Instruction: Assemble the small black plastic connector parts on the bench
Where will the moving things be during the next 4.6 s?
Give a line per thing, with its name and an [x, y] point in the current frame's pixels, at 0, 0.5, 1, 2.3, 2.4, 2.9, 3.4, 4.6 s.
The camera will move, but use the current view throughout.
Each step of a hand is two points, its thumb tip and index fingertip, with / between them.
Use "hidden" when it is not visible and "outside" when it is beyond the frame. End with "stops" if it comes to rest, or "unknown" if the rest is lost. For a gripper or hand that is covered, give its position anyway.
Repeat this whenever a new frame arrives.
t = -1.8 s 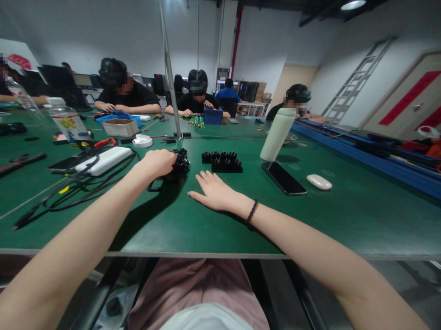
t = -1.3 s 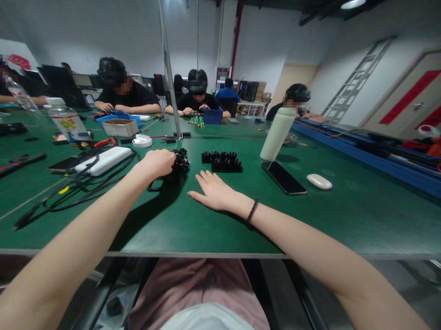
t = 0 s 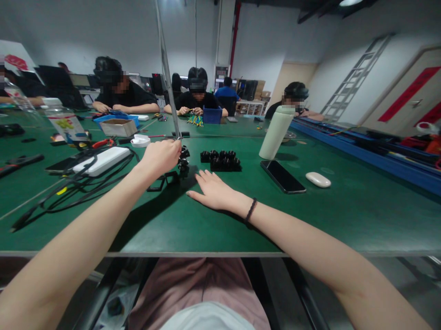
small black connector bodies with metal pins: [181, 149] [202, 158] [207, 162] [205, 168] [205, 168] stops
left hand: [179, 152]/[178, 151] [195, 158]/[193, 157] [202, 162]/[198, 162] [184, 171]/[171, 169] [184, 172]/[170, 169] [187, 178]/[166, 176] [187, 183]/[168, 179] [183, 165]/[172, 169]
right hand: [186, 194]/[196, 175] [194, 167]/[203, 157] [212, 156]/[199, 163] [207, 164]/[204, 165] [207, 164]/[204, 165] [207, 164]/[203, 165] [206, 164]/[203, 165] [202, 168]/[202, 163]

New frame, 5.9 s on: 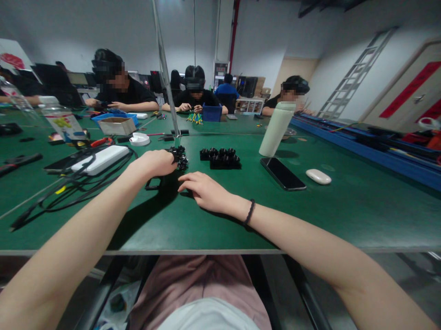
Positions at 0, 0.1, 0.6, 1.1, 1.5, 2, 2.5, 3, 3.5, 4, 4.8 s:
small black connector bodies with metal pins: hidden hidden [197, 181] [204, 172] [206, 169] [209, 165] [208, 167] [207, 166] [204, 168] stops
black rectangular plastic frames: hidden hidden [185, 152] [196, 158] [195, 164] [195, 161] stops
left hand: [177, 164]/[171, 165] [176, 162]/[169, 164] [189, 152]/[181, 159] [195, 150]/[200, 159] [193, 155]/[199, 161] [192, 155]/[196, 160] [193, 156]/[197, 160] [193, 155]/[198, 160] [194, 156]/[196, 161] [193, 156]/[196, 161] [193, 152]/[199, 158]
right hand: [195, 191]/[178, 195] [195, 191]/[178, 193] [194, 186]/[185, 181] [202, 167]/[202, 162] [197, 173]/[201, 163] [210, 158]/[201, 163] [211, 161]/[201, 165] [194, 170]/[197, 166] [201, 158]/[197, 166] [205, 159]/[198, 167] [202, 161]/[199, 166]

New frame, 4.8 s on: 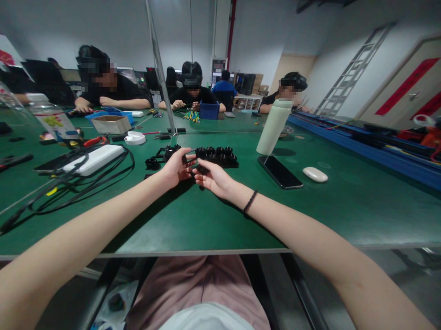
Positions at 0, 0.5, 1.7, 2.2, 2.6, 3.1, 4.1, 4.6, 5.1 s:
black rectangular plastic frames: [190, 159] [189, 166] [189, 165] [187, 164] [184, 162] [183, 163] [183, 162] [181, 160] [187, 168]
left hand: [189, 151]/[196, 157] [193, 161]/[196, 159] [196, 154]/[196, 158] [197, 156]/[193, 158] [186, 149]/[192, 156] [184, 152]/[193, 155] [184, 150]/[195, 154] [179, 146]/[193, 154] [193, 160]/[193, 160]
right hand: [198, 160]/[195, 165] [202, 156]/[197, 167] [196, 162]/[193, 165] [204, 153]/[195, 164] [206, 153]/[195, 164] [208, 152]/[194, 165] [193, 164]/[192, 167] [195, 163]/[193, 165] [195, 161]/[194, 164]

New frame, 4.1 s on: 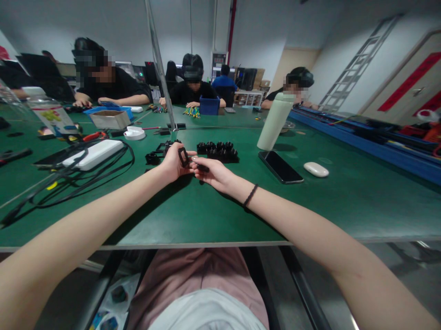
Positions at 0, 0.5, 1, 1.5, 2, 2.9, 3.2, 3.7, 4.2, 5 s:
black rectangular plastic frames: [183, 157] [182, 155] [187, 163] [190, 159] [191, 159] [192, 155] [192, 155] [194, 158] [196, 163] [191, 161]
left hand: [184, 145]/[195, 148] [179, 140]/[193, 149] [193, 155]/[193, 155] [194, 148]/[198, 153] [194, 151]/[196, 154] [187, 147]/[196, 152] [187, 146]/[197, 151] [194, 142]/[201, 153] [211, 157]/[210, 162] [194, 142]/[197, 156]
right hand: [193, 159]/[193, 161] [196, 158]/[193, 160] [195, 156]/[194, 158] [199, 156]/[194, 154] [195, 163]/[195, 163] [207, 150]/[196, 159] [204, 151]/[197, 158] [202, 152]/[194, 158] [203, 151]/[198, 157] [191, 153]/[194, 158]

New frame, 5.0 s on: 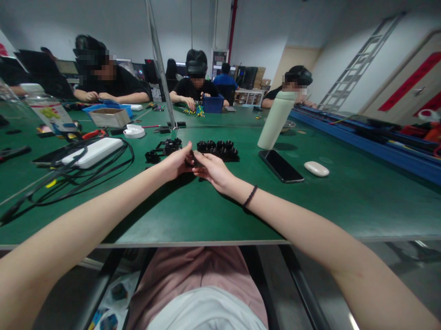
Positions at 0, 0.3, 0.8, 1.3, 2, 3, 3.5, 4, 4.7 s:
left hand: [194, 141]/[197, 154] [193, 141]/[201, 151] [198, 144]/[204, 154] [197, 145]/[203, 157] [197, 143]/[200, 158] [199, 144]/[207, 159] [199, 143]/[202, 158] [195, 142]/[199, 156] [196, 140]/[202, 154]
right hand: [191, 152]/[194, 156] [188, 159]/[193, 153] [189, 173]/[190, 159] [189, 170]/[191, 157] [190, 174]/[187, 160] [194, 167]/[196, 155] [193, 171]/[191, 158] [193, 170]/[193, 156] [190, 160]/[196, 155]

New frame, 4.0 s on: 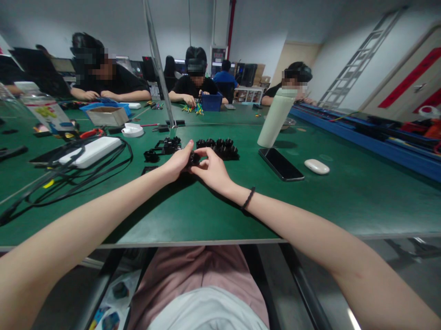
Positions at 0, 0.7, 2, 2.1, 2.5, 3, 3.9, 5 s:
right hand: [192, 169]/[192, 154] [189, 159]/[195, 154] [189, 162]/[191, 154] [189, 160]/[191, 153] [190, 156]/[189, 154] [194, 152]/[201, 149] [186, 162]/[196, 153] [191, 156]/[197, 152]

